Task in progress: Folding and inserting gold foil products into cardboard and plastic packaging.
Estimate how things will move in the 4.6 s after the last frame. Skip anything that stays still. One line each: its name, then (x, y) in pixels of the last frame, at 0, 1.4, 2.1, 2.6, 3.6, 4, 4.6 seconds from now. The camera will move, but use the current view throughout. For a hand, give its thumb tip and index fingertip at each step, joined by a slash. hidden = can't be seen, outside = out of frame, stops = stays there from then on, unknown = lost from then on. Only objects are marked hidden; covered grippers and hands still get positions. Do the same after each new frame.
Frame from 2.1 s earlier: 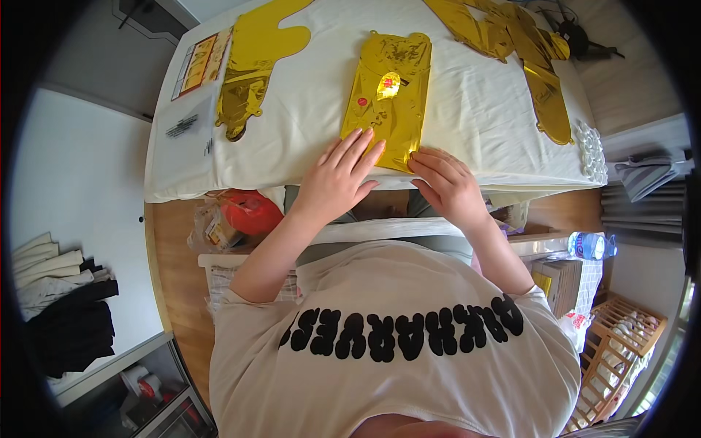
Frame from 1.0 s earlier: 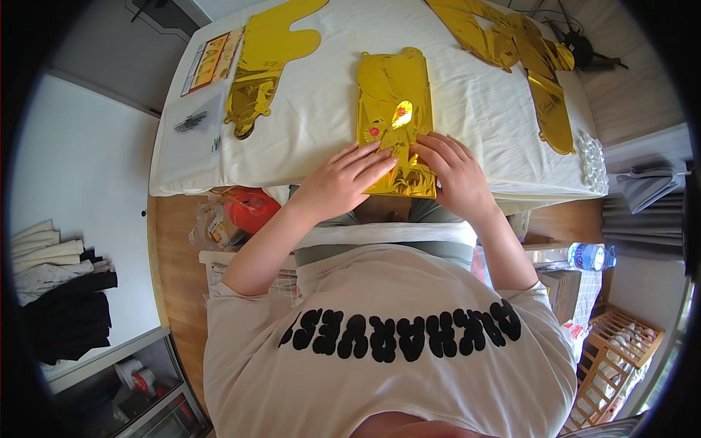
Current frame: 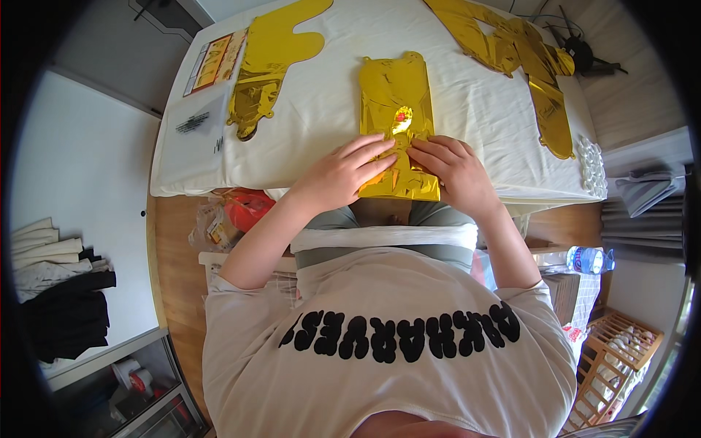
left hand: (366, 174)/(394, 155) (366, 176)/(393, 161) (379, 179)/(390, 145) (378, 169)/(386, 143) (375, 130)/(375, 109) (375, 143)/(381, 134) (358, 164)/(380, 157)
right hand: (437, 173)/(413, 148) (434, 168)/(427, 155) (443, 165)/(431, 144) (434, 163)/(429, 144) (424, 132)/(419, 134) (426, 148)/(423, 140) (428, 165)/(416, 157)

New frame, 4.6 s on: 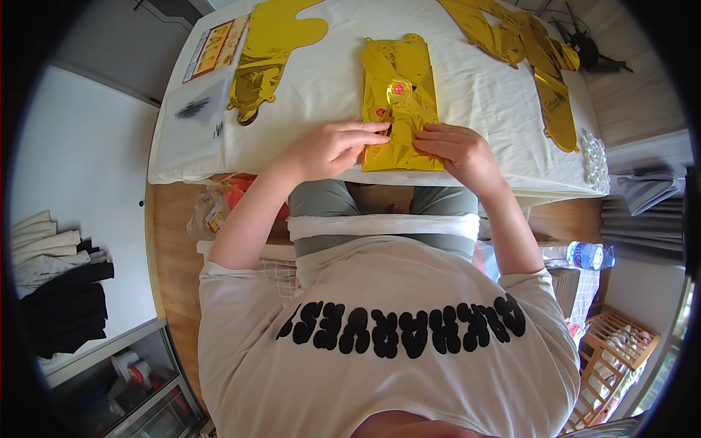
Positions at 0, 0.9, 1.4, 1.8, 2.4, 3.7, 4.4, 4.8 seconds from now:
left hand: (361, 149)/(384, 142) (369, 159)/(383, 151) (373, 151)/(370, 120) (369, 141)/(364, 122) (359, 139)/(372, 133) (362, 170)/(371, 162) (367, 170)/(382, 157) (365, 171)/(382, 160)
right hand: (432, 152)/(420, 143) (382, 178)/(368, 171) (381, 176)/(371, 172) (379, 175)/(370, 170) (377, 173)/(371, 168) (424, 178)/(422, 162) (434, 158)/(407, 142) (424, 164)/(387, 136)

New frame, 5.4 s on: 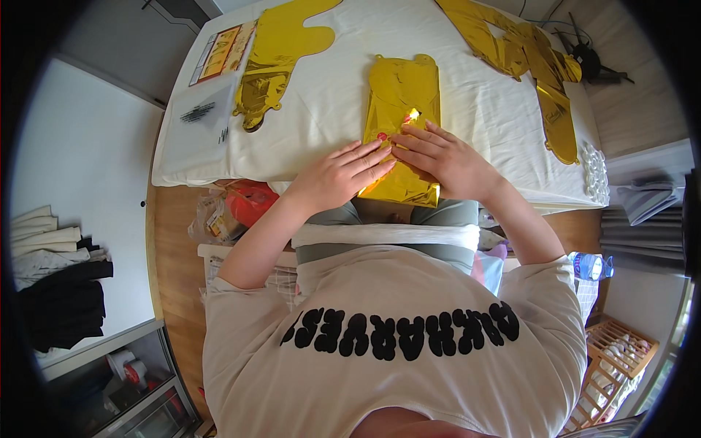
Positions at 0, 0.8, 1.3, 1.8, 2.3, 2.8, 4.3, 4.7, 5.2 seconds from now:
folded gold foil balloon: (402, 128) (402, 130) (401, 132) (399, 133) (398, 126) (399, 114) stops
left hand: (369, 175)/(390, 158) (366, 185)/(397, 170) (362, 187)/(403, 175) (359, 184)/(402, 175) (373, 173)/(392, 159) (376, 137)/(374, 129) (375, 131)/(349, 87) (369, 140)/(353, 93) (412, 190)/(414, 140)
right hand: (421, 174)/(395, 150) (433, 183)/(424, 154) (429, 178)/(416, 148) (430, 170)/(419, 138) (435, 171)/(431, 158) (432, 149)/(440, 116) (433, 143)/(448, 88) (430, 142)/(439, 85) (432, 142)/(435, 85)

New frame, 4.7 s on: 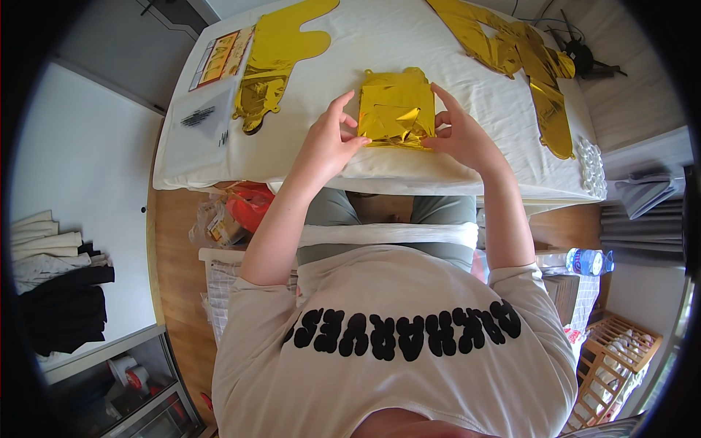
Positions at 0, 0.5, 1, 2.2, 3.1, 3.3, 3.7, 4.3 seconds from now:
left hand: (366, 140)/(350, 95) (409, 188)/(409, 139) (411, 184)/(409, 135) (377, 192)/(378, 157) (410, 122)/(407, 100) (417, 137)/(419, 98) unknown
right hand: (426, 141)/(433, 85) (427, 141)/(429, 85) (429, 144)/(421, 120) (374, 124)/(368, 94) (408, 66)/(385, 65) (427, 76)/(413, 68) (445, 160)/(438, 146) (446, 169)/(434, 153)

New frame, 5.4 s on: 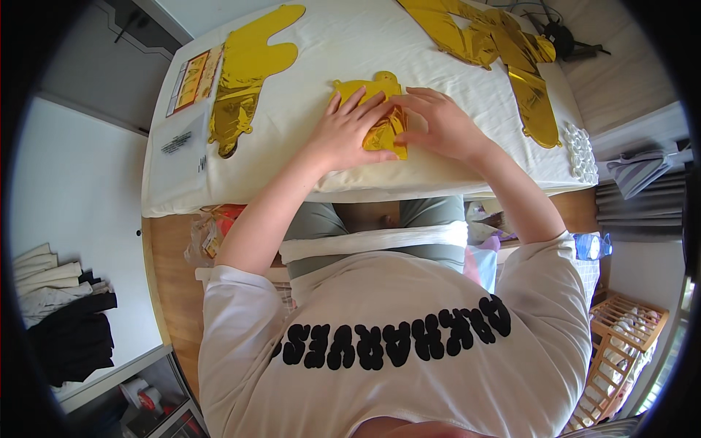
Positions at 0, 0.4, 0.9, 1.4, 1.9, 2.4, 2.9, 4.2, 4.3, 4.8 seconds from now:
folded gold foil balloon: (370, 117) (370, 116) (372, 117) hidden hidden hidden (372, 116) (371, 153) stops
left hand: (390, 159)/(389, 100) (389, 145)/(379, 88) (373, 164)/(378, 104) unknown
right hand: (404, 138)/(395, 98) (404, 155)/(398, 94) (407, 137)/(403, 92) (418, 113)/(408, 97) (416, 108)/(409, 95) (417, 105)/(409, 92) (404, 114)/(400, 92) (405, 199)/(390, 189) (401, 202)/(384, 193) (387, 196)/(376, 189)

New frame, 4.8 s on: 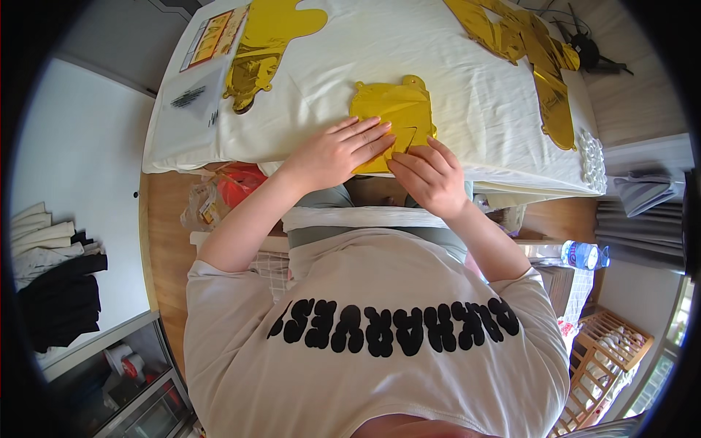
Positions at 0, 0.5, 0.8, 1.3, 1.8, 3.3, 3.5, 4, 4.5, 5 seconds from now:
folded gold foil balloon: (391, 126) (391, 126) (391, 132) (398, 129) (402, 109) (401, 117) stops
right hand: (404, 172)/(394, 162) (407, 166)/(397, 153) (409, 172)/(399, 160) (425, 140)/(439, 86) (415, 103)/(429, 59) (428, 83)/(420, 72) (424, 85)/(418, 76) (423, 78)/(415, 67) (424, 81)/(419, 73) (435, 100)/(420, 90)

